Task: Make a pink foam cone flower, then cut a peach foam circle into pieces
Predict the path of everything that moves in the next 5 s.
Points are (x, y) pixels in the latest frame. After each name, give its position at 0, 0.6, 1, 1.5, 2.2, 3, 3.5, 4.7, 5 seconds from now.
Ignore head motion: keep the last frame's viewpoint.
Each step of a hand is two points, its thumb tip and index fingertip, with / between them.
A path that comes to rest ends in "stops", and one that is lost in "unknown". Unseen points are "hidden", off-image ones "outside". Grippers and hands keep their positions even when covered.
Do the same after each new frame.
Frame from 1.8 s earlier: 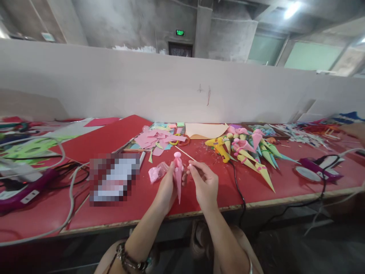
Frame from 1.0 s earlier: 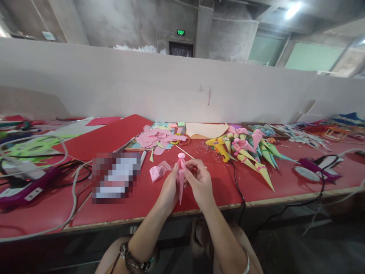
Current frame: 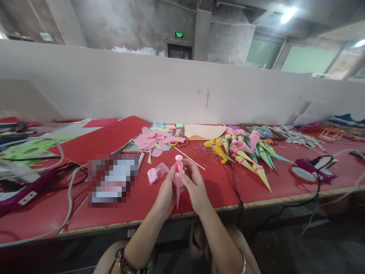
pink foam cone flower: (178, 178) (176, 178) (177, 178) (173, 174) (183, 167) (180, 182) (178, 163) (184, 162) (230, 131)
left hand: (179, 164)/(183, 170) (176, 163)/(181, 178) (178, 164)/(181, 175) (165, 165)/(176, 177) (187, 185)/(189, 185) (170, 173)/(181, 168) (181, 180)/(186, 181) (188, 180)/(188, 183) (186, 179)/(189, 181)
right hand: (180, 174)/(181, 161) (181, 173)/(180, 161) (181, 173)/(180, 161) (169, 188)/(172, 166) (182, 173)/(182, 158) (177, 182)/(174, 168) (178, 173)/(175, 171) (184, 171)/(183, 167) (227, 140)/(225, 138)

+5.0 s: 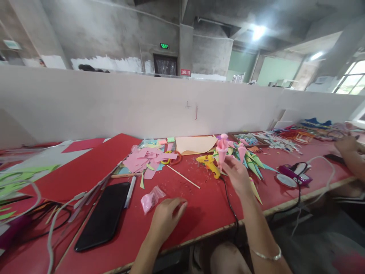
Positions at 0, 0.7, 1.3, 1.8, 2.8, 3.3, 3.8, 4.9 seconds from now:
pink foam cone flower: (222, 151) (233, 150) (232, 152) (232, 152) hidden hidden hidden hidden
peach foam sheet: (195, 145) (195, 145) (195, 145) (195, 145) (174, 128) (165, 184) (172, 194) hidden
small plastic bag of pink pieces: (152, 199) (152, 199) (152, 199) (152, 199) (152, 199) (152, 199) hidden (122, 217)
left hand: (184, 203)/(187, 204) (180, 201)/(183, 206) (176, 199)/(180, 199) (175, 204)/(181, 199) (174, 204)/(179, 197) (175, 201)/(175, 193) unknown
right hand: (220, 161)/(218, 157) (234, 150)/(236, 154) (193, 178)/(190, 174) (181, 161)/(181, 157) (184, 140)/(183, 125) (193, 228)/(175, 217) (208, 246)/(195, 228) unknown

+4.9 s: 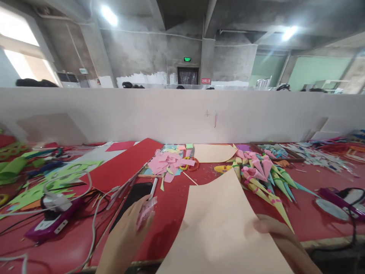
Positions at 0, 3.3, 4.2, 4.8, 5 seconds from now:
peach foam sheet: hidden (187, 224) (193, 218) (195, 220) (194, 224)
small plastic bag of pink pieces: (146, 212) hidden (165, 157) (165, 162) (165, 162)

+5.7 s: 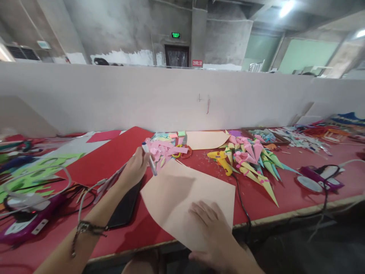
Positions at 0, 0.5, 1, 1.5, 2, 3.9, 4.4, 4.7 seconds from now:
peach foam sheet: (187, 204) (190, 227) (191, 229) (190, 213) (193, 200) stops
white marker with blue end: (150, 160) (168, 216) (163, 231) (174, 209) (186, 189) outside (284, 218) (212, 185)
wooden skewer: (181, 162) (181, 162) (185, 170) (179, 158) (182, 161) stops
left hand: (149, 155)/(151, 157) (163, 219)/(173, 210) (153, 233)/(168, 223) (168, 212)/(177, 202) (180, 196)/(185, 191) unknown
right hand: (190, 258)/(187, 213) (202, 222)/(196, 216) (190, 174)/(192, 172) (181, 165)/(179, 162) (201, 203)/(196, 185) outside (251, 207)/(241, 214) (202, 180)/(198, 184)

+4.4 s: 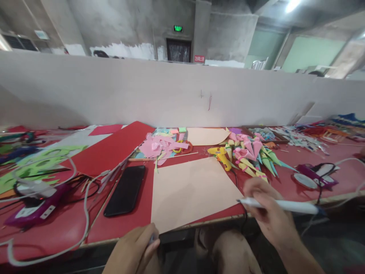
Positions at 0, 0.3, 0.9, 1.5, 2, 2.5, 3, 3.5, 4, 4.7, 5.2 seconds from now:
peach foam sheet: (193, 190) (193, 190) (193, 190) (193, 190) (193, 190) (193, 190) (193, 190) (193, 190) (188, 198) (196, 204) (195, 201)
white marker with blue end: (279, 205) (212, 176) (186, 166) (182, 167) (179, 175) (186, 189) (199, 195) (214, 194) (220, 178) (181, 180) (182, 176)
left hand: (158, 232)/(152, 243) (156, 200)/(163, 193) (158, 196)/(163, 188) (160, 196)/(164, 185) (160, 195)/(163, 184) (160, 195)/(163, 184) (159, 196)/(163, 184) (159, 195)/(161, 184) (151, 207)/(159, 197) (153, 198)/(164, 186) (153, 197)/(164, 186)
right hand: (249, 197)/(239, 203) (202, 172)/(198, 176) (181, 162)/(181, 167) (176, 164)/(178, 168) (173, 172)/(175, 179) (178, 187)/(182, 194) (192, 193)/(195, 201) (205, 193)/(210, 200) (214, 174)/(213, 178) (174, 177)/(178, 183) (175, 174)/(179, 180)

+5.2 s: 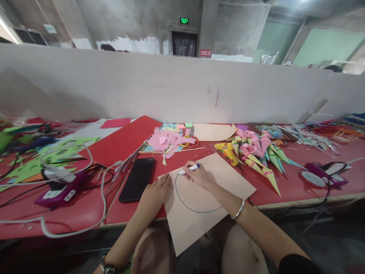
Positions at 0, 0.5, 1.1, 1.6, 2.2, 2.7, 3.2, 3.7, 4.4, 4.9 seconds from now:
peach foam sheet: (202, 194) (202, 194) (202, 194) (202, 194) (200, 193) (194, 200) (192, 197) (193, 196) (200, 197) (200, 197)
white marker with blue end: (189, 169) (196, 166) (210, 163) (218, 166) (228, 171) (221, 187) (209, 172) (207, 171) (209, 167) (193, 179)
left hand: (161, 188)/(171, 178) (160, 188)/(170, 178) (160, 188)/(169, 178) (160, 188)/(168, 177) (153, 192)/(164, 181) (138, 213)/(153, 203) (142, 232)/(162, 225) (148, 202)/(162, 189) (165, 212)/(167, 179) (175, 211)/(174, 177)
right hand: (183, 167)/(186, 172) (190, 163)/(193, 167) (205, 160)/(205, 164) unknown

